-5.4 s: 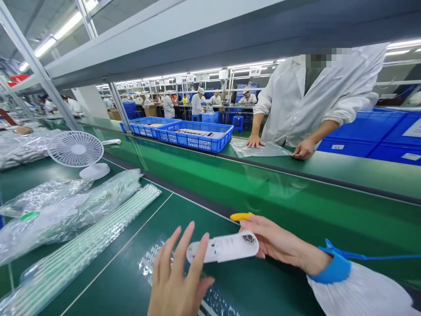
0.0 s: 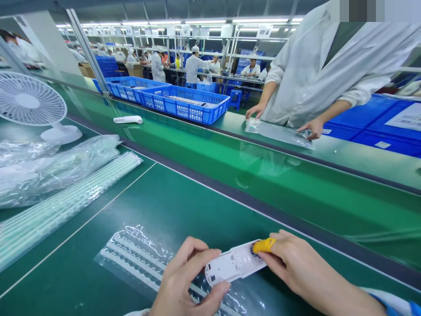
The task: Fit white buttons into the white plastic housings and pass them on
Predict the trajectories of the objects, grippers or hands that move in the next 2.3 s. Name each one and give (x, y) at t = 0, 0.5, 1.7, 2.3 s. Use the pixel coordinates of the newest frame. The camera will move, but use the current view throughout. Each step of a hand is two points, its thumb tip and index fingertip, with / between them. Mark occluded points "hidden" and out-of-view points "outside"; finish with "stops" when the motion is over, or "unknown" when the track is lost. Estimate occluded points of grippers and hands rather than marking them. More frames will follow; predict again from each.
white plastic housing: (236, 262) (240, 267) (243, 269) (244, 273)
small yellow rubber-sleeved tool: (264, 246) (269, 262) (272, 260) (268, 256)
left hand: (218, 277)/(223, 257) (222, 282)/(226, 261) (227, 284)/(228, 263) (227, 287)/(230, 266)
right hand: (261, 249)/(261, 261) (287, 259)/(287, 278) (274, 255)/(284, 274) (264, 260)/(273, 275)

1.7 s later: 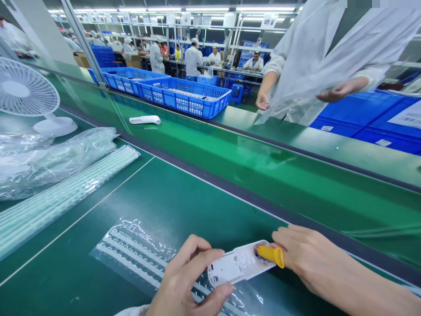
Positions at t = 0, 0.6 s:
right hand: (273, 250)/(282, 268) (263, 254)/(271, 269)

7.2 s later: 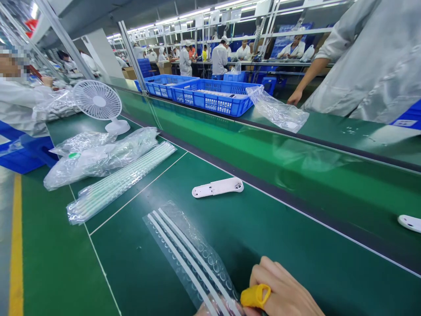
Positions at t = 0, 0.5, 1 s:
small yellow rubber-sleeved tool: hidden (256, 280) (286, 245)

